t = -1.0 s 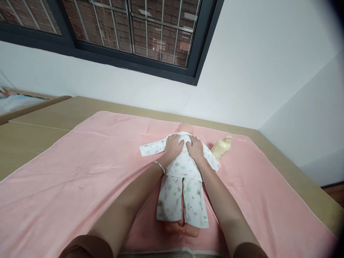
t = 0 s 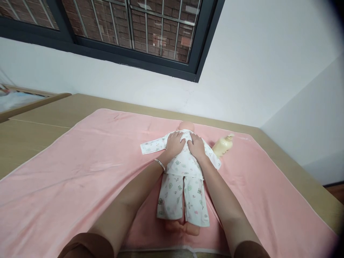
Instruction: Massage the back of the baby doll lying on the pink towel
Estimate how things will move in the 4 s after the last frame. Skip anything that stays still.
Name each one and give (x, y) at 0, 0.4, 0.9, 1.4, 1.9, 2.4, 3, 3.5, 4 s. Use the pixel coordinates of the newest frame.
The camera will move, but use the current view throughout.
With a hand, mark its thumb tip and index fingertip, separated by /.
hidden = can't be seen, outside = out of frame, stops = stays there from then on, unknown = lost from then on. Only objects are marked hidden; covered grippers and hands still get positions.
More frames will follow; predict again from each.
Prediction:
left hand: (183, 138)/(184, 134) (182, 139)/(183, 139) (183, 139)/(183, 139) (183, 138)/(183, 139) (183, 139)/(182, 140) (183, 138)/(182, 136) (183, 138)/(181, 133) stops

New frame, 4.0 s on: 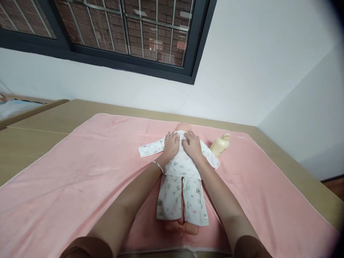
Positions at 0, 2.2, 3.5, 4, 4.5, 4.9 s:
left hand: (177, 136)/(178, 133) (180, 135)/(179, 135) (179, 137)/(180, 136) (191, 133)/(190, 129) (214, 134)/(219, 136) (214, 135)/(224, 136)

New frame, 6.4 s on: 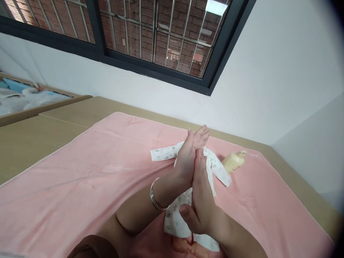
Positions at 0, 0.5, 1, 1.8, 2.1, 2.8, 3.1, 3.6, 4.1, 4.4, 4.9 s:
left hand: (190, 128)/(210, 126) (224, 148)/(228, 138) (214, 147)/(223, 145) (192, 136)/(196, 140) (191, 142)/(194, 147) (190, 141)/(192, 147) (190, 142)/(193, 146) (191, 142)/(193, 148) (193, 146)/(192, 143) (192, 146)/(193, 148) (194, 147)/(194, 145)
right hand: (180, 207)/(201, 163) (220, 174)/(222, 141) (218, 179)/(223, 142) (196, 150)/(191, 145) (197, 150)/(198, 144) (195, 151)/(194, 145) (197, 151)/(197, 145) (196, 150)/(199, 144) (196, 150)/(199, 144) stops

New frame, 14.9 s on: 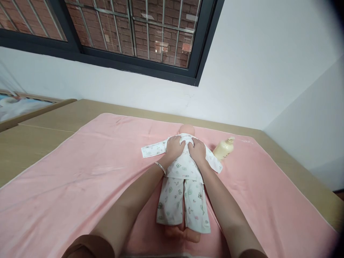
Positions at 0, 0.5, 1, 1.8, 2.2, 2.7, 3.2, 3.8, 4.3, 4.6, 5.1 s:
right hand: (191, 142)/(191, 138) (191, 142)/(190, 138) (191, 143)/(190, 138) (190, 143)/(189, 139) (190, 143)/(189, 137) (190, 143)/(188, 140) (191, 142)/(189, 138) (187, 143)/(184, 137) (189, 143)/(186, 136) (188, 142)/(187, 135) (189, 151)/(187, 142)

